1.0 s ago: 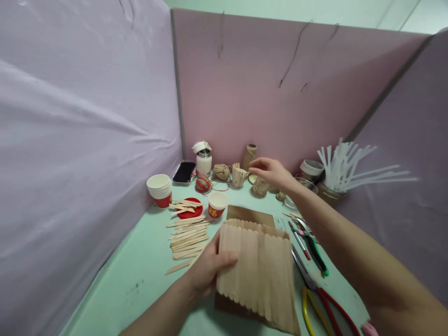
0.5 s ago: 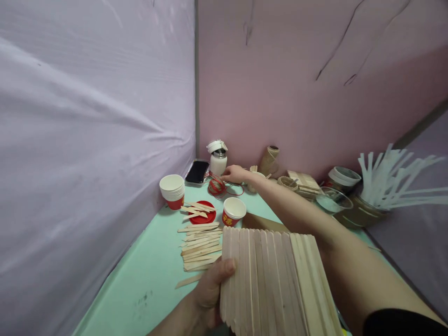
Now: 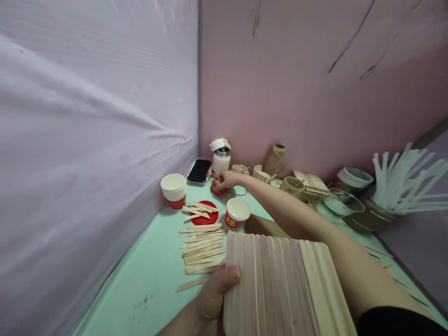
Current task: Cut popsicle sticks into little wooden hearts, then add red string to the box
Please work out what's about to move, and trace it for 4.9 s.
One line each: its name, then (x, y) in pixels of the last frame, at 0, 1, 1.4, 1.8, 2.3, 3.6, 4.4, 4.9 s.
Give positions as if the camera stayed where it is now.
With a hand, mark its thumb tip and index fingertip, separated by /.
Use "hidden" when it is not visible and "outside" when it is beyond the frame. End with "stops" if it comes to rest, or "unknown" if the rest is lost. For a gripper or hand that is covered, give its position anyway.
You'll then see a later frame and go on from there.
popsicle stick box: (283, 291) (301, 328) (291, 316) (281, 286) (280, 284) (292, 310) outside outside
twine ball wrapped in red string: (219, 188) (240, 175) (231, 188) (229, 190) (229, 190) (223, 155) hidden hidden
length of red string: (238, 191) (223, 184) (218, 181) (212, 179) (211, 176) (221, 153) hidden outside
left hand: (238, 270)/(265, 259) (254, 289)/(275, 269) (246, 287)/(271, 265) (236, 277)/(260, 253) (236, 277)/(264, 257) (249, 292)/(267, 263) outside/(254, 245) outside/(189, 307)
right hand: (214, 190)/(219, 183) (242, 175)/(238, 165) (226, 184)/(227, 181) (214, 183)/(215, 179) (209, 174)/(210, 170) (219, 160)/(221, 152) unknown

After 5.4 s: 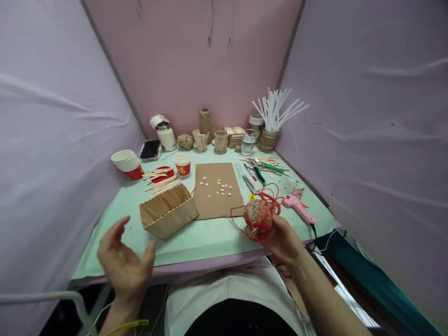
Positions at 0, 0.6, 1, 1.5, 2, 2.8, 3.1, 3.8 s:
twine ball wrapped in red string: (258, 219) (224, 230) (206, 232) (246, 203) (249, 162) (246, 159) stops
length of red string: (267, 196) (249, 225) (301, 213) (320, 200) (341, 205) (264, 233) (276, 231) (254, 247)
right hand: (268, 211)/(251, 208) (253, 226)/(248, 213) (311, 194)/(309, 192) (346, 182)/(345, 180) (367, 192)/(369, 190) (276, 213)/(267, 205) (295, 203)/(292, 197) (277, 237)/(270, 221)

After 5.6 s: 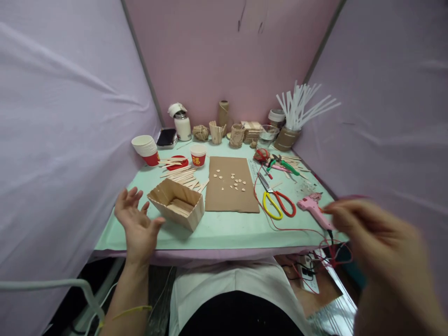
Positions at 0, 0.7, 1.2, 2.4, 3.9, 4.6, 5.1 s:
popsicle stick box: (177, 204) (180, 202) (223, 194) (224, 186) stops
length of red string: (326, 235) (268, 234) (265, 245) (228, 210) (228, 209) (227, 211) (232, 210)
left hand: (167, 214)/(127, 189) (173, 209)/(163, 183) (212, 188)/(205, 169) (227, 215)/(226, 203) (228, 209)/(232, 213) (217, 203)/(219, 208) (221, 205)/(223, 209)
right hand: (337, 220)/(330, 218) (197, 225)/(195, 231) (248, 189)/(246, 200) (234, 203)/(232, 210) (232, 213)/(227, 213) (240, 216)/(238, 218) (247, 208)/(246, 212)

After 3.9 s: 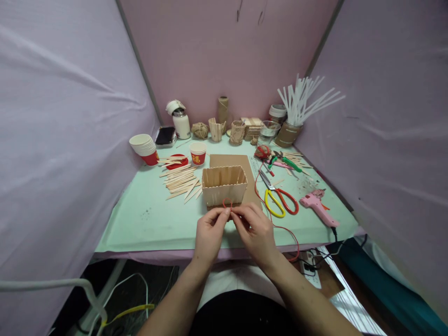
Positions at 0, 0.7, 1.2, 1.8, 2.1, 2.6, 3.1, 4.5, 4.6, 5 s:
length of red string: (229, 209) (228, 212) (234, 210) (245, 227) (242, 222) (241, 215) (240, 210) (241, 210) (243, 211) (242, 215)
left hand: (229, 209)/(234, 213) (218, 204)/(220, 208) (223, 206)/(224, 209) (246, 233)/(247, 240) (241, 222)/(242, 232) (233, 211)/(233, 216) (233, 207)/(233, 210) (236, 207)/(237, 209) (238, 210)/(239, 211) (243, 212)/(243, 215)
right hand: (234, 214)/(229, 214) (241, 216)/(240, 219) (249, 208)/(248, 212) (246, 216)/(245, 220) (247, 215)/(244, 219) (253, 219)/(251, 220) (250, 216)/(250, 217) (248, 217)/(248, 212) (249, 214)/(253, 208) (241, 216)/(249, 210)

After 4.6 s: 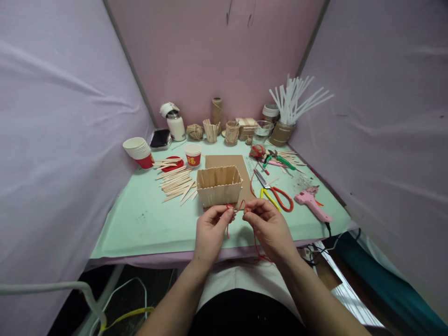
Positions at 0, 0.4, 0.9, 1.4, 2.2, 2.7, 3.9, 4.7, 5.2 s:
length of red string: (237, 210) (236, 215) (231, 218) (238, 221) (239, 218) (236, 218) (237, 199) (237, 212) (231, 222)
left hand: (233, 209)/(234, 210) (237, 211)/(237, 215) (231, 209)/(230, 213) (238, 214)/(237, 220) (241, 214)/(242, 217) (239, 210)/(236, 215) (235, 193)/(233, 194) (241, 206)/(240, 208) (235, 216)/(236, 220)
right hand: (243, 213)/(247, 207) (236, 215)/(243, 209) (244, 215)/(242, 202) (244, 216)/(242, 214) (243, 210)/(243, 216) (238, 208)/(238, 213) (240, 193)/(241, 197) (238, 205)/(239, 207) (231, 208)/(232, 214)

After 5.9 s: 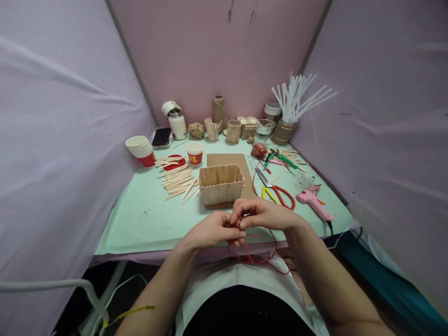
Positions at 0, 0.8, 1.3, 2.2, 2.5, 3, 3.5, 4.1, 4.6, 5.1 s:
length of red string: (239, 233) (231, 208) (232, 205) (232, 207) (231, 208) (231, 207) (231, 206) (234, 207) (231, 205) (230, 204)
left hand: (248, 235)/(246, 236) (230, 203)/(228, 204) (229, 202)/(227, 204) (231, 204)/(228, 204) (230, 207)/(227, 205) (230, 206)/(227, 207) (230, 205)/(226, 205) (235, 209)/(229, 205) (231, 206)/(229, 204) (230, 204)/(229, 203)
right hand: (239, 227)/(233, 226) (238, 207)/(234, 202) (237, 209)/(236, 206) (235, 204)/(233, 209) (232, 207)/(234, 214) (232, 207)/(232, 212) (232, 206)/(231, 208) (235, 204)/(235, 207) (234, 205)/(234, 207) (232, 205)/(232, 208)

